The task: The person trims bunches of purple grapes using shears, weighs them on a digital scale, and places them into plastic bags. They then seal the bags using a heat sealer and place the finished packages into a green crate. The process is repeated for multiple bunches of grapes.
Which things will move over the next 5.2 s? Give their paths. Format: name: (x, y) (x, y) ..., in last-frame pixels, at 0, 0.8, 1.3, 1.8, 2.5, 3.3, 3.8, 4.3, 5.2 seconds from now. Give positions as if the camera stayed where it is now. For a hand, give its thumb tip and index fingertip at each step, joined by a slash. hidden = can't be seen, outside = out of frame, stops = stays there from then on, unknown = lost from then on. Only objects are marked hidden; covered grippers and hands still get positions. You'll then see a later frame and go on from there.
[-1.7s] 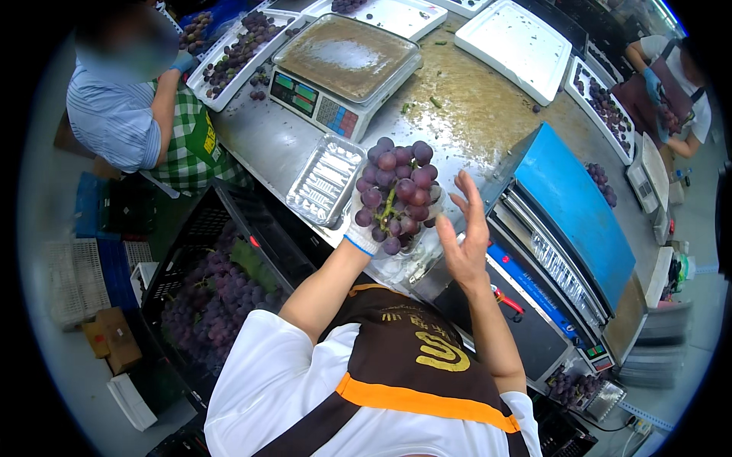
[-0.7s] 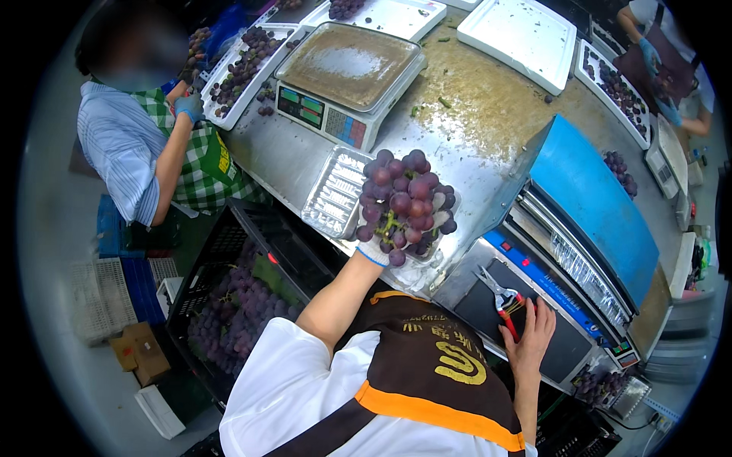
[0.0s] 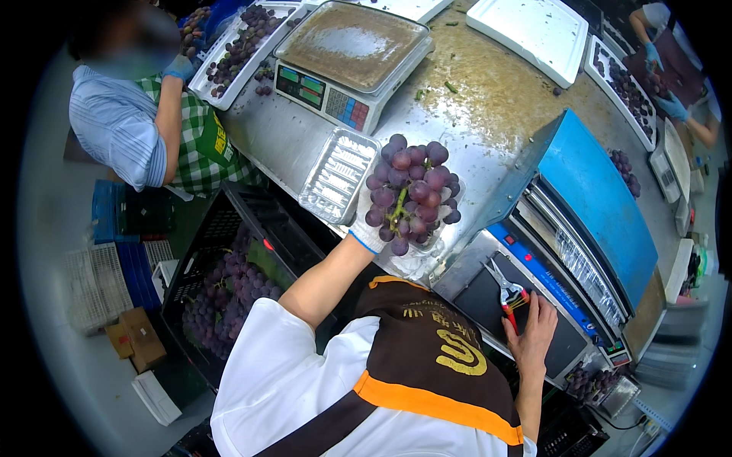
large bunch of purple grapes: (407, 192) (404, 187) (406, 192) (414, 188) (442, 188) (470, 191) (473, 198) (454, 206) (423, 204)
left hand: (400, 159)/(410, 159) (393, 156)/(424, 151) (390, 153)/(430, 153) (388, 149)/(427, 151) (396, 146)/(448, 148) (409, 140)/(454, 142) (411, 161)/(436, 149) (431, 206)/(414, 159) (400, 173)/(436, 169)
right hand: (509, 324)/(535, 295) (509, 329)/(535, 296) (510, 329)/(535, 295) (476, 269)/(493, 246) (497, 187)/(515, 160) (521, 175)/(494, 157) (521, 185)/(490, 164) (502, 201)/(487, 177) (476, 243)/(495, 194)

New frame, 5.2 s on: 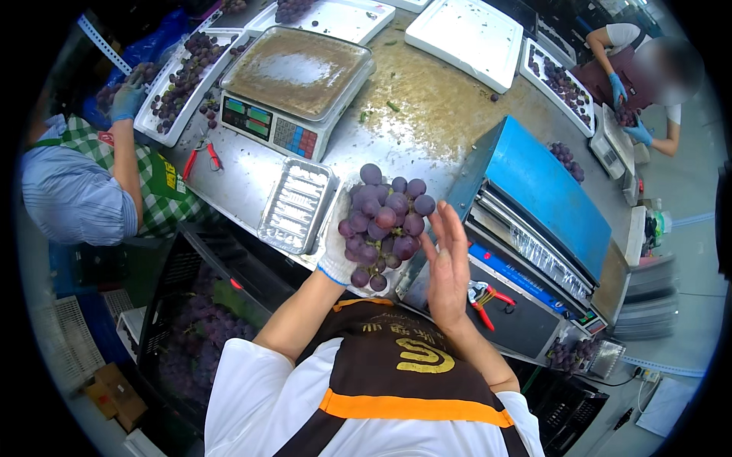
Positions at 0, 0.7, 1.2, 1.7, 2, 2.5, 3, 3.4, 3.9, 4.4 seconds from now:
large bunch of purple grapes: (382, 223) (472, 251) (571, 313) (579, 310) (584, 304) (569, 310) (547, 330) (541, 338) (551, 345) (543, 368)
left hand: (357, 196)/(390, 188) (452, 219)/(480, 216) (580, 279)/(595, 288) (589, 289)/(599, 284) (593, 284)/(600, 279) (575, 285)/(583, 294) (557, 299)/(559, 308) (548, 317)/(557, 301) (553, 329)/(561, 334) (553, 348)/(553, 355)
right hand: (442, 252)/(451, 205) (524, 250)/(493, 220) (589, 304)/(573, 289) (589, 313)/(577, 296) (592, 313)/(579, 295) (578, 338)/(571, 309) (531, 360)/(570, 321) (527, 355)/(565, 322) (589, 353)/(597, 339) (604, 357)/(606, 360)

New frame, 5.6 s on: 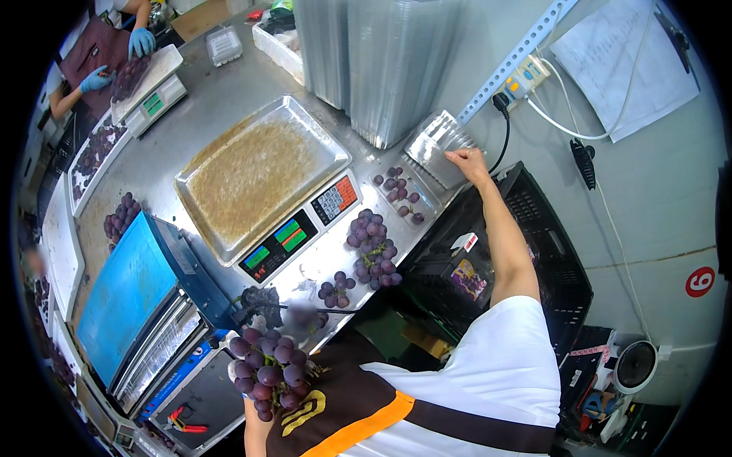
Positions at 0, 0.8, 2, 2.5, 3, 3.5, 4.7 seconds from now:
large bunch of purple grapes: (269, 369) (276, 365) (236, 344) (237, 292) (227, 176) (267, 150) (270, 153)
clear plastic tray: (440, 146) (443, 147) (277, 157) (261, 169) stops
left hand: (250, 357)/(263, 345) (270, 364)/(266, 340) (233, 315)/(242, 302) (223, 255)/(233, 249) (213, 144)/(228, 130) (282, 126)/(282, 102) (278, 132)/(274, 107)
right hand: (446, 155)/(451, 161) (448, 155)/(450, 154) (309, 174)/(308, 171) (282, 242)/(276, 232) (270, 158)/(274, 132) (299, 164)/(299, 147) (304, 170)/(314, 151)

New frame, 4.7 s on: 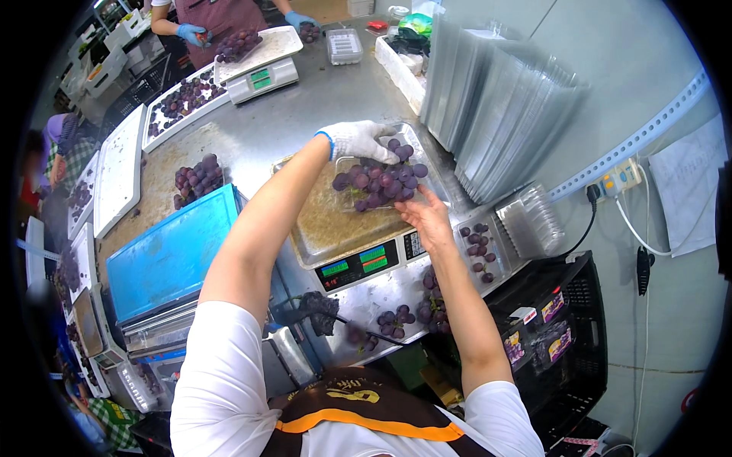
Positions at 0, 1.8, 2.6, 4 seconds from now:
large bunch of purple grapes: (382, 178) (358, 199) stops
small cluster of purple grapes: (361, 337) (361, 337) hidden (332, 343)
left hand: (395, 160)/(393, 131) (318, 234)/(310, 208) (310, 342)/(310, 349) (278, 366)/(285, 352)
right hand: (407, 203)/(417, 185) (399, 196)/(396, 183) (482, 280)/(481, 268) (343, 345)/(337, 336)

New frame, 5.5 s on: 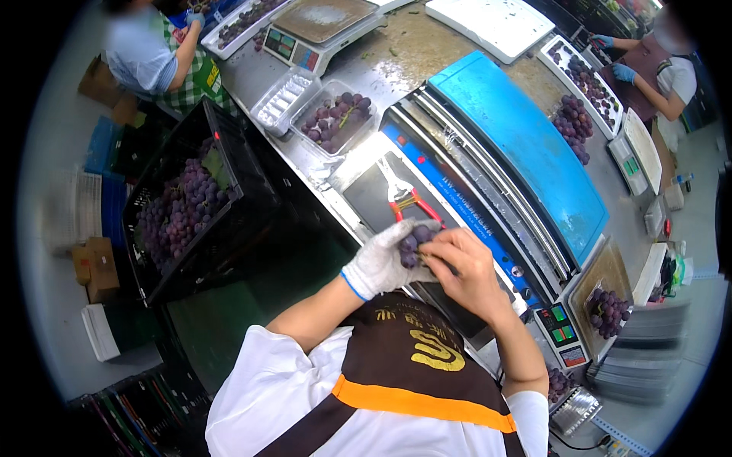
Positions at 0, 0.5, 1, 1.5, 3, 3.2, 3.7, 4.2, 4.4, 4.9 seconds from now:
red-handled shears: (401, 193) (401, 193) (401, 193) (375, 178) (504, 303) (507, 331) (527, 371) (528, 376) (528, 370) (511, 348)
small cluster of purple grapes: (415, 246) (339, 177) (328, 140) (318, 135) (483, 281) (500, 310) (513, 352) (512, 357) (511, 351) (500, 333)
left hand: (402, 216)/(435, 226) (312, 157)/(341, 155) (307, 127)/(328, 119) (295, 128)/(313, 116) (494, 260)/(505, 266) (507, 292)/(512, 300) (522, 332)/(519, 345) (520, 336)/(515, 346) (518, 335)/(519, 335) (504, 326)/(510, 319)
right hand: (430, 260)/(428, 247) (394, 231)/(412, 189) (405, 247)/(428, 197) (385, 198)/(389, 177) (494, 312)/(522, 296) (499, 344)/(528, 334) (518, 366)/(527, 366) (521, 367)/(524, 367) (518, 360)/(521, 361) (504, 344)/(512, 344)

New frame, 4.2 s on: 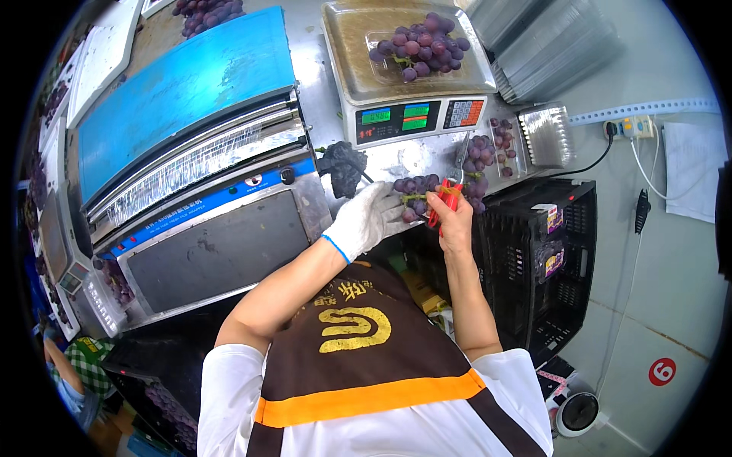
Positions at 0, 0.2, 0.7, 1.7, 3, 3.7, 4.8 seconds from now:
red-handled shears: (451, 189) (441, 185) (396, 195) (82, 281) (125, 305) stops
small cluster of purple grapes: (412, 197) (403, 195) (369, 200) (117, 272) (109, 297) (111, 292) (117, 292)
left hand: (382, 182)/(399, 187) (370, 189)/(380, 182) (338, 210)/(342, 191) (120, 289)/(108, 247) (104, 302)/(102, 286) (111, 301)/(107, 293) (114, 299)/(111, 291)
right hand: (429, 195)/(435, 188) (418, 194)/(425, 188) (384, 203)/(391, 193) (116, 266)/(103, 247) (141, 313)/(157, 298) (143, 311)/(150, 296) (148, 303)/(152, 293)

